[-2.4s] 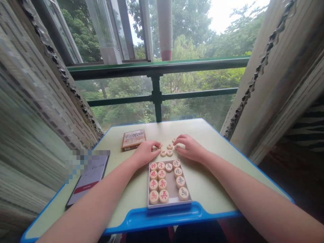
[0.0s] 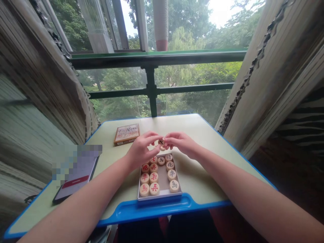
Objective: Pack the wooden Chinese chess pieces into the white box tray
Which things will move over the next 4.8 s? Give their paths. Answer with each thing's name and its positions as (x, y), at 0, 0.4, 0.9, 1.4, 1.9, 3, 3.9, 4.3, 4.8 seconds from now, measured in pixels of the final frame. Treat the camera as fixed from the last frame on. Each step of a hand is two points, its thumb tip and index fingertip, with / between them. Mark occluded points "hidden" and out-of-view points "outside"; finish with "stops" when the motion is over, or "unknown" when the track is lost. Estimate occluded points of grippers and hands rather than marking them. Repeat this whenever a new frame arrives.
round wooden chess piece, black character: (161, 142) (163, 141) (161, 142) (162, 142) (161, 145) (161, 159) stops
left hand: (161, 146)/(163, 136) (162, 147)/(162, 134) (163, 147)/(157, 143) (159, 146)/(162, 140) (159, 149)/(159, 145) (160, 161)/(161, 156) (153, 143)/(156, 141) (153, 144)/(155, 144) (152, 143)/(153, 141)
right hand: (164, 140)/(163, 142) (164, 140)/(162, 138) (164, 145)/(162, 139) (165, 144)/(161, 139) (165, 148)/(163, 144) (168, 146)/(164, 148) (167, 146)/(162, 145) (168, 145)/(164, 146) (169, 143)/(163, 142)

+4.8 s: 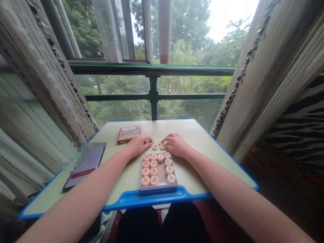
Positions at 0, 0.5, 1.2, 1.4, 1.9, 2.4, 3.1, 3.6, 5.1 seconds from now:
round wooden chess piece, black character: hidden (152, 139) (160, 140) (161, 139) (163, 141) (163, 140) (161, 144) (161, 153) (161, 158)
left hand: (153, 143)/(153, 142) (154, 141)/(154, 136) (161, 143)/(160, 133) (161, 143)/(160, 135) (161, 144)/(162, 139) (160, 144)/(162, 139) (162, 149)/(163, 143) (158, 146)/(161, 143) (159, 163)/(157, 160)
right hand: (167, 144)/(162, 143) (166, 141)/(163, 138) (161, 144)/(161, 139) (163, 142)/(162, 137) (164, 143)/(163, 138) (164, 144)/(162, 139) (163, 147)/(163, 144) (163, 156)/(162, 153) (162, 162)/(161, 157)

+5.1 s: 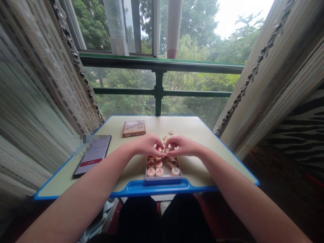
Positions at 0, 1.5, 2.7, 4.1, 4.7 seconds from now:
round wooden chess piece, black character: (167, 151) (168, 154) (164, 158) stops
left hand: (164, 156)/(162, 153) (163, 154)/(163, 152) (159, 148)/(160, 150) (168, 158)/(165, 158) unknown
right hand: (167, 155)/(166, 150) (168, 157)/(166, 153) (167, 160)/(166, 154) (177, 156)/(176, 155) (177, 152)/(179, 152)

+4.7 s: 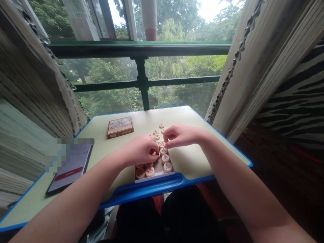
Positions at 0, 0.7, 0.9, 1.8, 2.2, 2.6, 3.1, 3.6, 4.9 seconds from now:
right hand: (166, 147)/(169, 146) (167, 145)/(167, 145) (167, 144)/(167, 145) (165, 140)/(162, 142) (160, 144)/(156, 144) (160, 143)/(157, 145) (158, 144)/(156, 143) (163, 130)/(161, 128) (163, 131)/(161, 132)

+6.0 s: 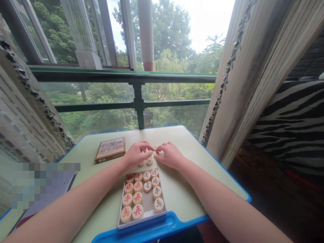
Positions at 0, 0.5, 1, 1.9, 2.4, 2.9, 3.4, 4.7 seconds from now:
round wooden chess piece, black character: hidden (157, 149) (154, 147) (153, 151) (153, 147) (153, 148) (151, 150) (148, 182)
left hand: (152, 153)/(155, 152) (153, 156)/(153, 154) (151, 150)/(152, 147) (151, 154)/(152, 150) (152, 151)/(152, 148) (152, 151)/(152, 147) (150, 156)/(149, 151) (140, 180)/(140, 179)
right hand: (156, 155)/(156, 153) (158, 152)/(157, 148) (154, 152)/(154, 147) (153, 154)/(154, 151) (153, 151)/(153, 146) (153, 151)/(153, 147) (151, 155)/(152, 151) (149, 188)/(148, 180)

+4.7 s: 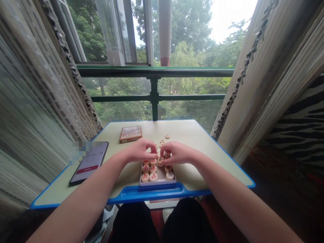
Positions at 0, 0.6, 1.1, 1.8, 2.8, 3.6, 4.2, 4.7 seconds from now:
round wooden chess piece: hidden hidden hidden hidden (154, 146) (155, 140) (158, 140) (158, 140)
left hand: (156, 156)/(156, 156) (157, 160)/(158, 162) (156, 159)/(158, 162) (156, 155)/(157, 159) (155, 147)/(155, 145) (156, 142)/(156, 138) (158, 141)/(160, 138) (159, 142)/(160, 137)
right hand: (163, 163)/(162, 157) (163, 163)/(161, 162) (163, 163)/(161, 162) (165, 157)/(162, 157) (164, 148)/(164, 144) (164, 147)/(165, 144) (160, 142)/(161, 139) (159, 143)/(161, 141)

